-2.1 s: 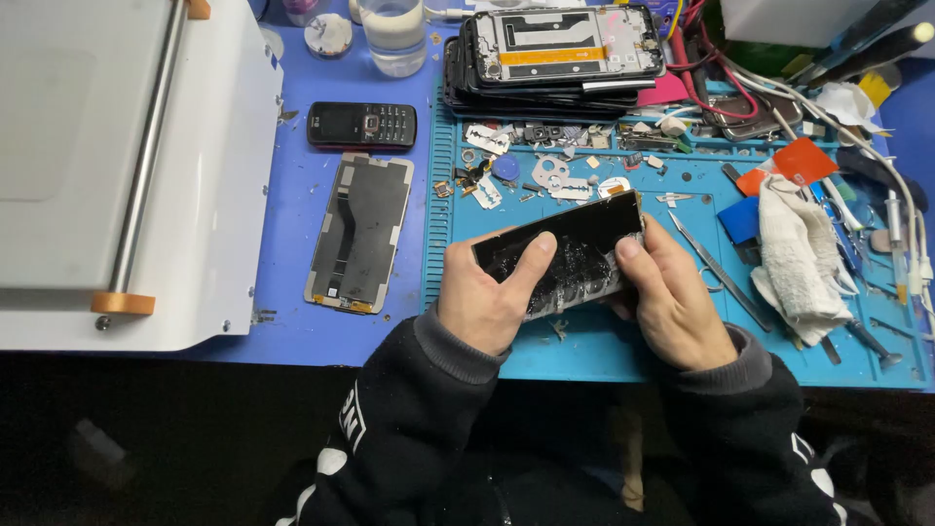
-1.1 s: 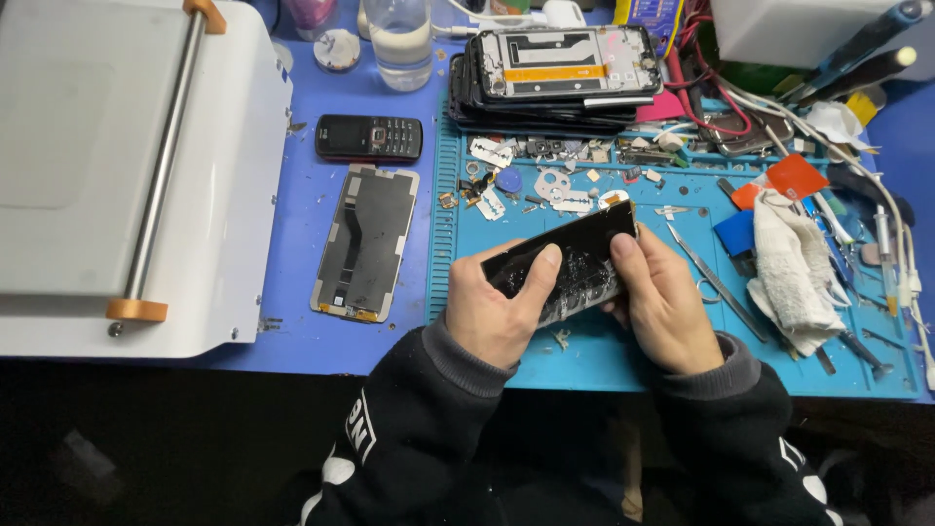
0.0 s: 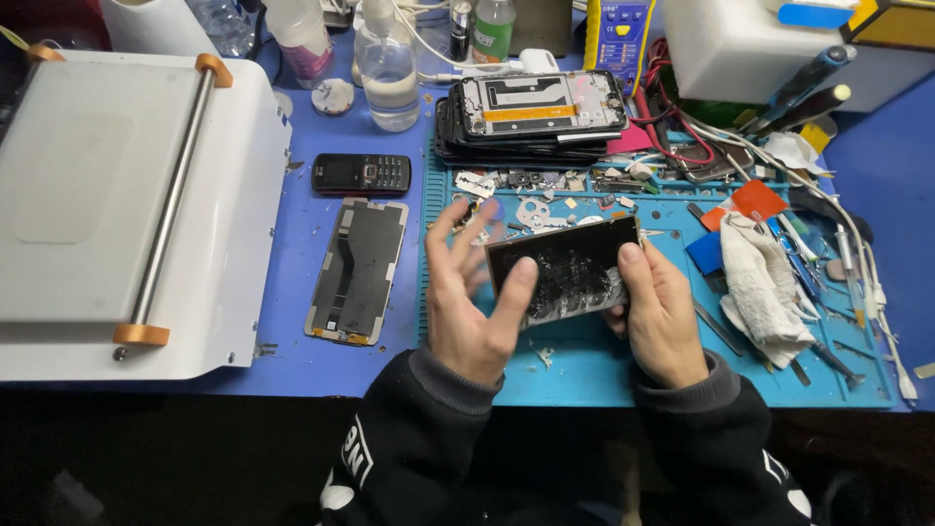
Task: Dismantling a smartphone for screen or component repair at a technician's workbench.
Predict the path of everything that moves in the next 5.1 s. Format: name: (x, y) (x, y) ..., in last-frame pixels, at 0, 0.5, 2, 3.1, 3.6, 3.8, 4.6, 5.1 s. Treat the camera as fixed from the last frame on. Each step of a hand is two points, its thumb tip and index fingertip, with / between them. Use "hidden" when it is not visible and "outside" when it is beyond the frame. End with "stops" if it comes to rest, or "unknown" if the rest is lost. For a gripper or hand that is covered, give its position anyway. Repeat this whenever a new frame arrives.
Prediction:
left hand: (533, 265)/(467, 205) (601, 322)/(573, 212) (596, 301)/(567, 221) (590, 300)/(573, 220) (588, 299)/(571, 223) (586, 300)/(567, 223) (588, 300)/(568, 226) (583, 295)/(558, 219)
right hand: (631, 244)/(607, 274) (614, 256)/(594, 268) (605, 261)/(580, 261) (597, 266)/(597, 281) (599, 260)/(606, 283) (605, 270)/(597, 276) (626, 270)/(602, 270) (612, 264)/(596, 256)

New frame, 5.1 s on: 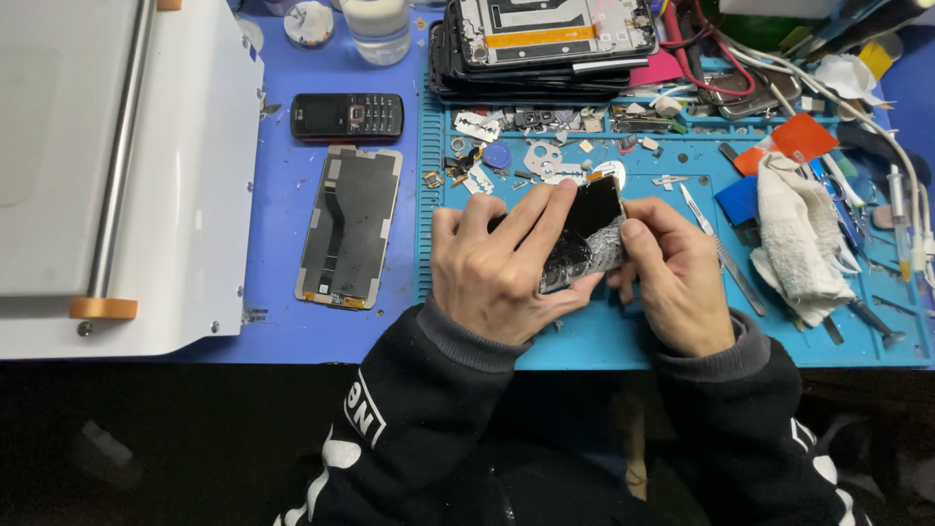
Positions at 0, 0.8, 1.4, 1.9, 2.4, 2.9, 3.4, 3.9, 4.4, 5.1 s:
right hand: (627, 227)/(608, 218) (646, 228)/(620, 222) (652, 203)/(627, 229) (633, 203)/(622, 229) (640, 200)/(623, 216) (630, 213)/(617, 220) (628, 213)/(614, 217) (636, 209)/(623, 220) (631, 212)/(629, 224) (622, 217)/(619, 235)

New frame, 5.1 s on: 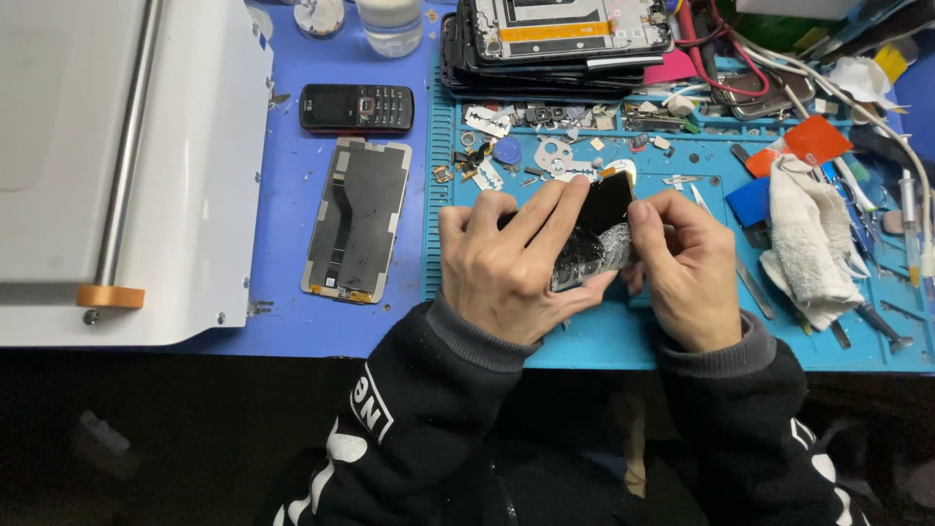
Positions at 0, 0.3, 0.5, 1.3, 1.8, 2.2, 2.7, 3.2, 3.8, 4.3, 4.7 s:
right hand: (633, 214)/(629, 233) (650, 235)/(633, 225) (632, 216)/(627, 229) (632, 225)/(624, 227) (631, 216)/(625, 234) (629, 236)/(611, 226) (627, 228)/(611, 231) (625, 221)/(617, 245) (631, 212)/(620, 241) (630, 234)/(608, 230) (627, 217)/(621, 241)

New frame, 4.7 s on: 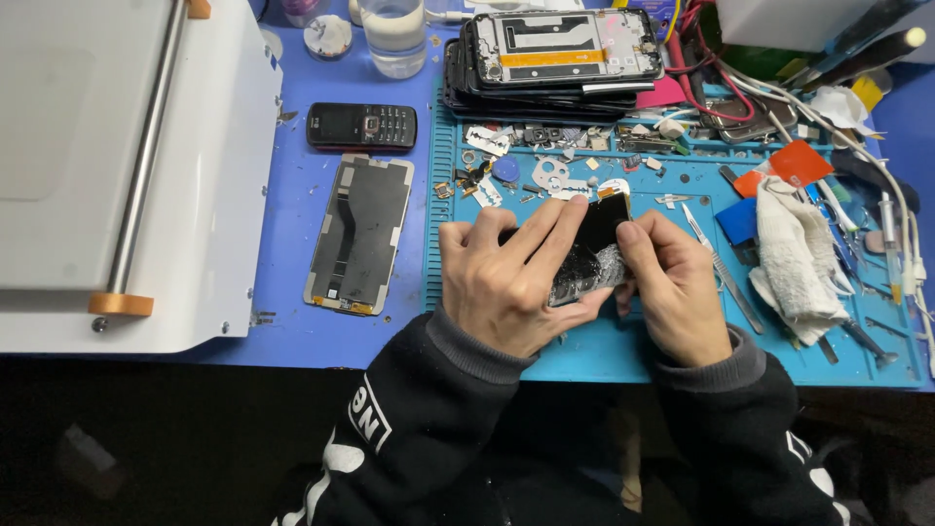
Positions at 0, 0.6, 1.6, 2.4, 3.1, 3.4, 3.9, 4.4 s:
right hand: (626, 234)/(620, 257) (651, 243)/(627, 221) (616, 248)/(598, 244) (616, 254)/(602, 245) (616, 257)/(595, 230) (653, 241)/(626, 228) (616, 264)/(591, 229) (619, 245)/(594, 250)

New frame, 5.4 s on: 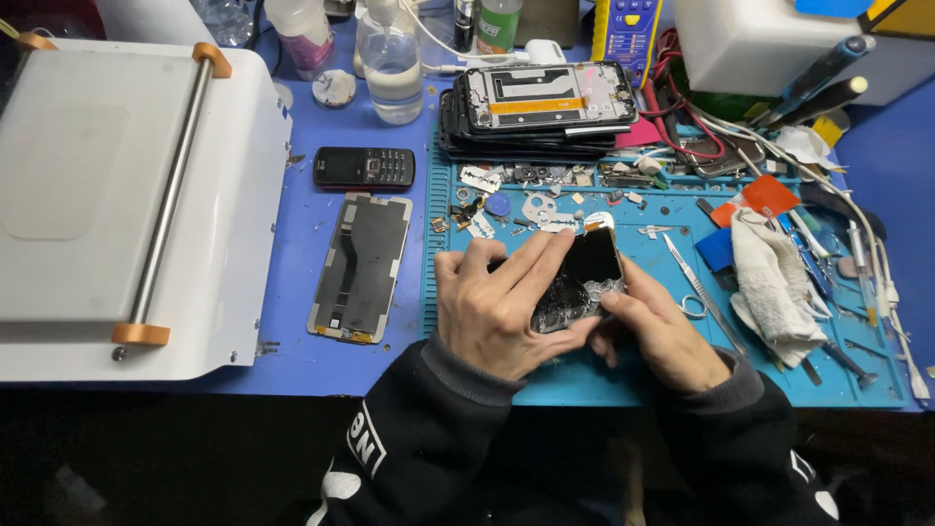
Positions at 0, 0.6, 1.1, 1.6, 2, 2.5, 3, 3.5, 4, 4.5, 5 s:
right hand: (607, 302)/(585, 252) (602, 286)/(582, 275) (642, 282)/(595, 274) (607, 284)/(584, 264) (612, 267)/(590, 278) (642, 268)/(602, 250) (616, 272)/(600, 268) (611, 264)/(602, 283) (635, 266)/(601, 276) (629, 297)/(604, 275) (614, 282)/(594, 276)

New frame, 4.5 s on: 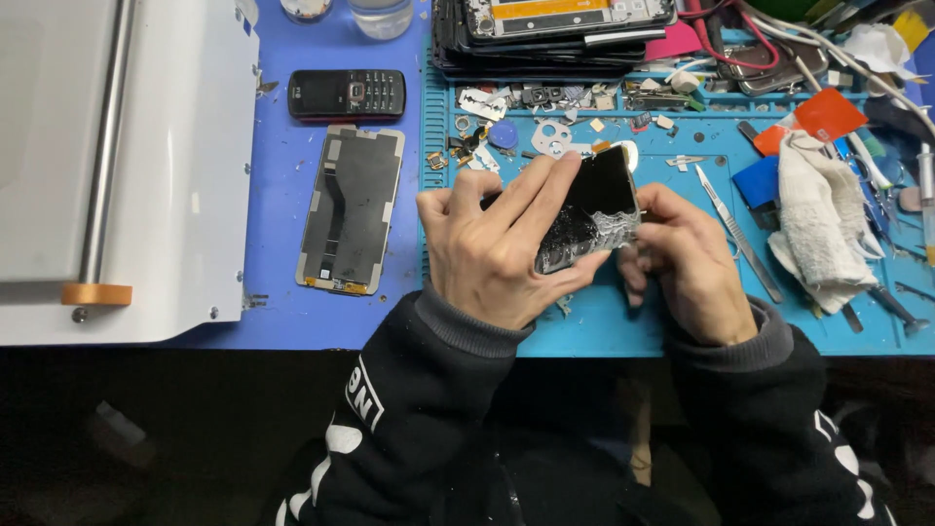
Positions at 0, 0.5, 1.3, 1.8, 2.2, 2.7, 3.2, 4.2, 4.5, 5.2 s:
right hand: (646, 236)/(619, 211) (630, 219)/(608, 212) (631, 221)/(606, 209) (627, 209)/(618, 221) (632, 230)/(618, 219) (621, 218)/(610, 217) (630, 202)/(603, 217) (622, 231)/(598, 203) (649, 236)/(600, 197) (636, 243)/(598, 197)

